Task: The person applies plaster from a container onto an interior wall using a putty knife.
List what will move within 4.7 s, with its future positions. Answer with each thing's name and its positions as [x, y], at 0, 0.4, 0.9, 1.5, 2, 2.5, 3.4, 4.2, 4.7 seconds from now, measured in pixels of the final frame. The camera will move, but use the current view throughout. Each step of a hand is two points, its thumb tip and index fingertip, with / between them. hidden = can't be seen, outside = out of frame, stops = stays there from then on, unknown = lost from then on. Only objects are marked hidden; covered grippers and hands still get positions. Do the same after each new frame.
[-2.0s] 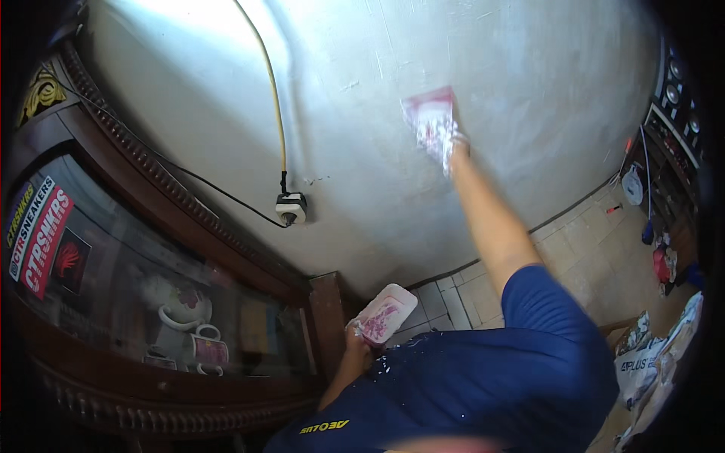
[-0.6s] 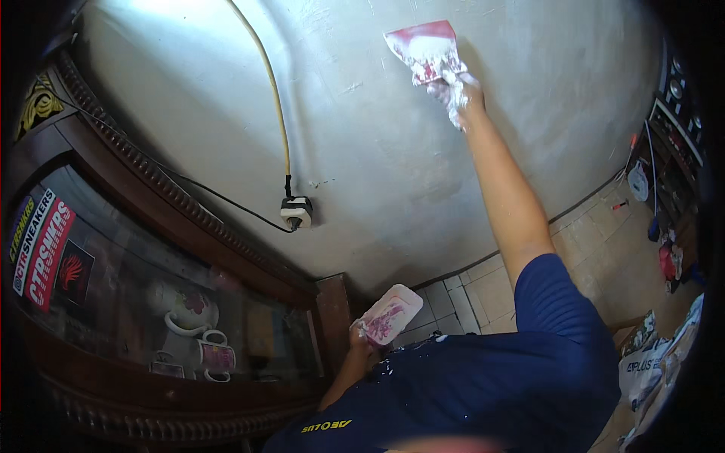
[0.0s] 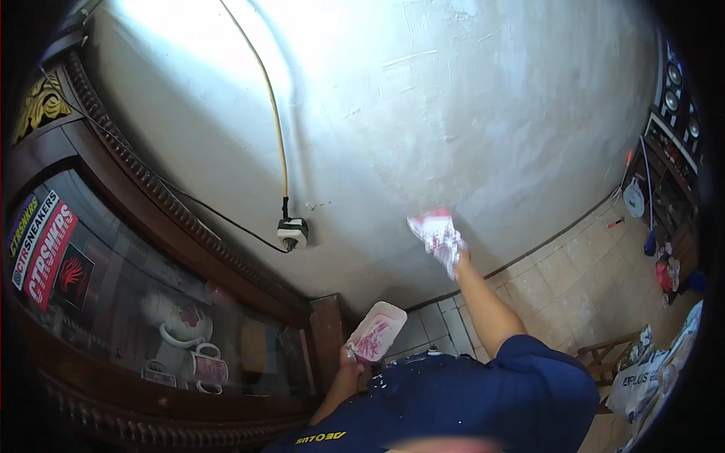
red putty knife: [434, 229] [387, 17] [437, 158] [437, 227] [385, 8] [425, 169] [398, 120] [430, 253] [427, 204]
pink plastic plaster tub: [377, 332] [387, 324] [378, 334] [385, 332] [390, 330] [379, 336] [385, 332] [384, 337] [379, 288]
left hand: [353, 340]/[364, 330] [361, 332]/[372, 322] [355, 339]/[367, 329] [357, 339]/[368, 330] [357, 338]/[368, 329] [354, 342]/[365, 331] [358, 340]/[368, 331] [358, 345]/[369, 335] [351, 304]/[362, 295]
right hand: [450, 229]/[443, 223] [411, 38]/[409, 41] [456, 169]/[448, 163] [450, 220]/[441, 215] [410, 28]/[406, 24] [443, 182]/[436, 176] [422, 132]/[416, 127] [442, 260]/[439, 256] [447, 213]/[440, 210]

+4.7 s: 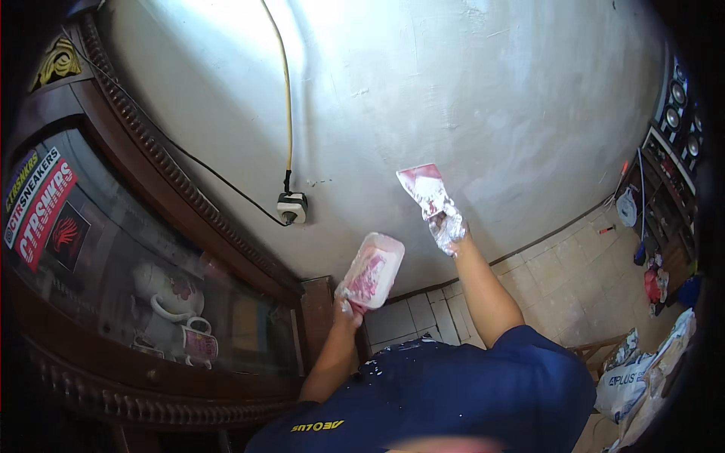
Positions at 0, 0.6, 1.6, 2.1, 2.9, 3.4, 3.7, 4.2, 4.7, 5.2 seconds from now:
red putty knife: [425, 188] [432, 119] [409, 240] [419, 21] [390, 5] [411, 161] [387, 4] [400, 208] [423, 117] [412, 100]
pink plastic plaster tub: [373, 271] [388, 279] [366, 304] [376, 303] [372, 304] [367, 306] [375, 305] [361, 311] [373, 306] [372, 305]
left hand: [345, 286]/[356, 277] [356, 292]/[368, 280] [342, 315]/[353, 303] [351, 314]/[362, 303] [349, 316]/[359, 303] [346, 315]/[356, 304] [351, 315]/[362, 304] [340, 320]/[350, 309] [350, 316]/[361, 304] [347, 316]/[357, 304]
right hand: [445, 198]/[438, 195] [433, 137]/[430, 139] [424, 234]/[418, 234] [436, 44]/[432, 39] [416, 10]/[408, 11] [437, 167]/[428, 164] [411, 5]/[405, 2] [425, 210]/[418, 207] [439, 136]/[438, 137] [433, 123]/[425, 125]

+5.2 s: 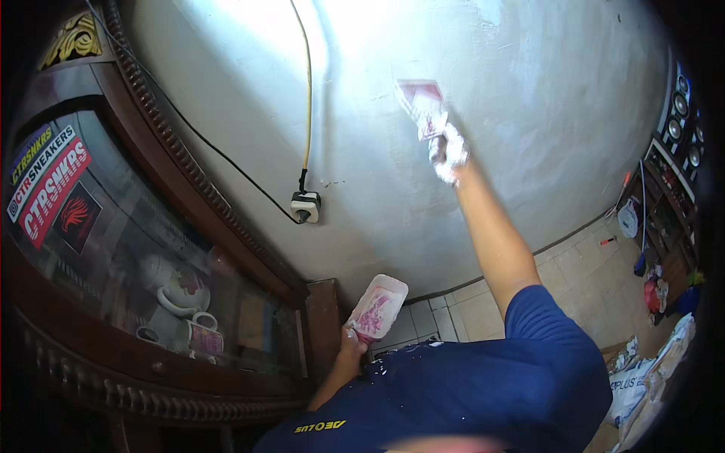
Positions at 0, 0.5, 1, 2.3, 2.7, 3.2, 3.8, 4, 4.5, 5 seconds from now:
red putty knife: [424, 106] [416, 254] [469, 225] [475, 192] [455, 24] [445, 231] [432, 11] [432, 188] [401, 20] [416, 265]
pink plastic plaster tub: [377, 307] [367, 264] [390, 233] [390, 234] [399, 238] [384, 267] [380, 276] [374, 284] [381, 284] [376, 291]
left hand: [353, 317]/[363, 306] [349, 287]/[356, 270] [372, 263]/[365, 248] [372, 256]/[376, 242] [379, 261]/[385, 248] [366, 285]/[371, 276] [362, 291]/[370, 280] [356, 301]/[364, 291] [361, 299]/[370, 288] [357, 308]/[365, 297]
right hand: [443, 129]/[435, 130] [441, 256]/[434, 253] [488, 238]/[481, 237] [492, 207]/[488, 198] [473, 32]/[465, 30] [458, 229]/[453, 225] [443, 19]/[440, 18] [430, 168]/[425, 165] [425, 30]/[419, 25] [428, 259]/[423, 253]

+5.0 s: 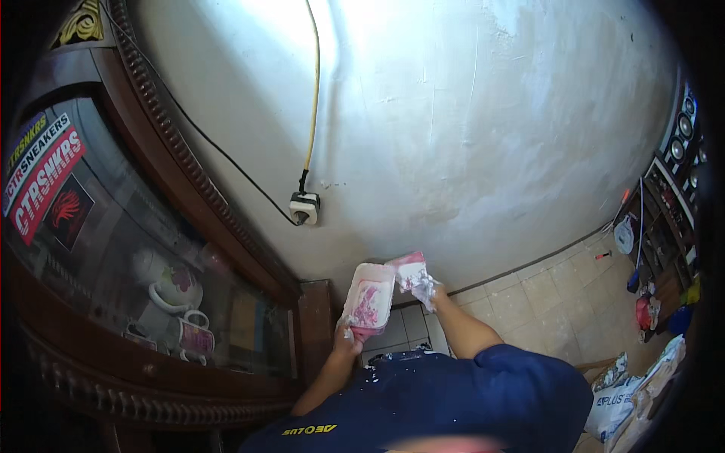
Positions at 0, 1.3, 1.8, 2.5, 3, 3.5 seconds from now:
red putty knife: [410, 272] [428, 21] [415, 182] [412, 263] [471, 27] [426, 231]
right hand: [423, 266]/[418, 260] [455, 48]/[449, 43] [437, 190]/[429, 184] [428, 265]/[421, 262] [483, 44]/[477, 45] [447, 238]/[438, 236]

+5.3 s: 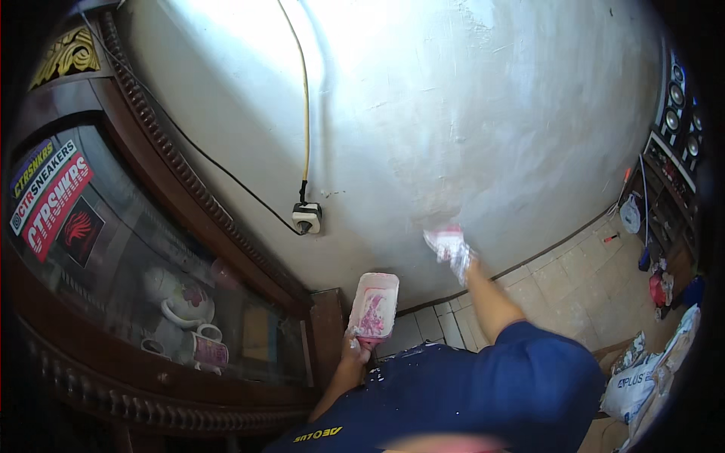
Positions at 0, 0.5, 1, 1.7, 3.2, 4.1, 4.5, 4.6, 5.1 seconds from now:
red putty knife: [445, 241] [384, 8] [416, 285] [434, 206] [440, 232] [489, 288] [487, 252] [479, 262] [516, 237]
pink plastic plaster tub: [374, 307] [383, 305] [372, 317] [379, 314] [376, 306] [400, 290] [454, 243] [463, 238] [469, 237]
left hand: [355, 325]/[363, 315] [361, 324]/[371, 313] [358, 331]/[364, 319] [357, 345]/[365, 335] [360, 319]/[366, 309] [382, 302]/[388, 296] [437, 259]/[435, 250] [448, 260]/[443, 249] [457, 258]/[446, 249]
right hand: [462, 244]/[458, 239] [410, 6]/[404, 6] [439, 279]/[433, 279] [445, 214]/[437, 213] [461, 232]/[452, 231] [501, 297]/[497, 293] [509, 255]/[502, 257] [501, 266]/[494, 264] [530, 260]/[528, 247]

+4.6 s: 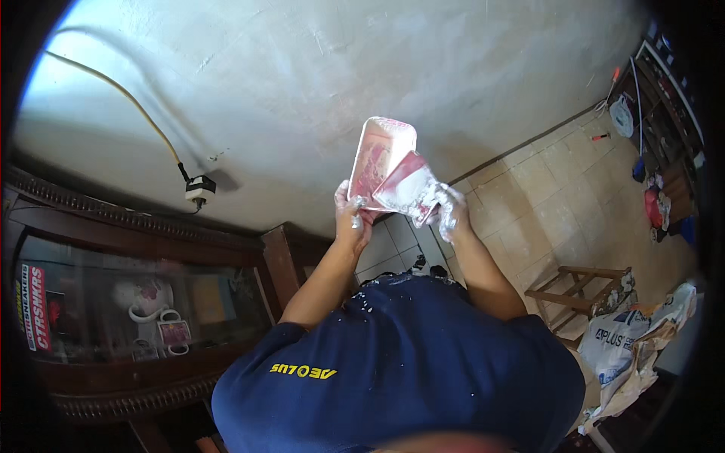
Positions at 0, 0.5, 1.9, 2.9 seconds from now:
red putty knife: [407, 187] [440, 161] [381, 165] [394, 204]
pink plastic plaster tub: [379, 162] [382, 162] [309, 223] [308, 233]
left hand: [359, 193]/[357, 177] [366, 193]/[358, 178] [296, 247]/[296, 236] [294, 252]/[298, 244]
right hand: [436, 190]/[427, 187] [463, 192]/[457, 176] [395, 173]/[388, 167] [410, 207]/[405, 204]

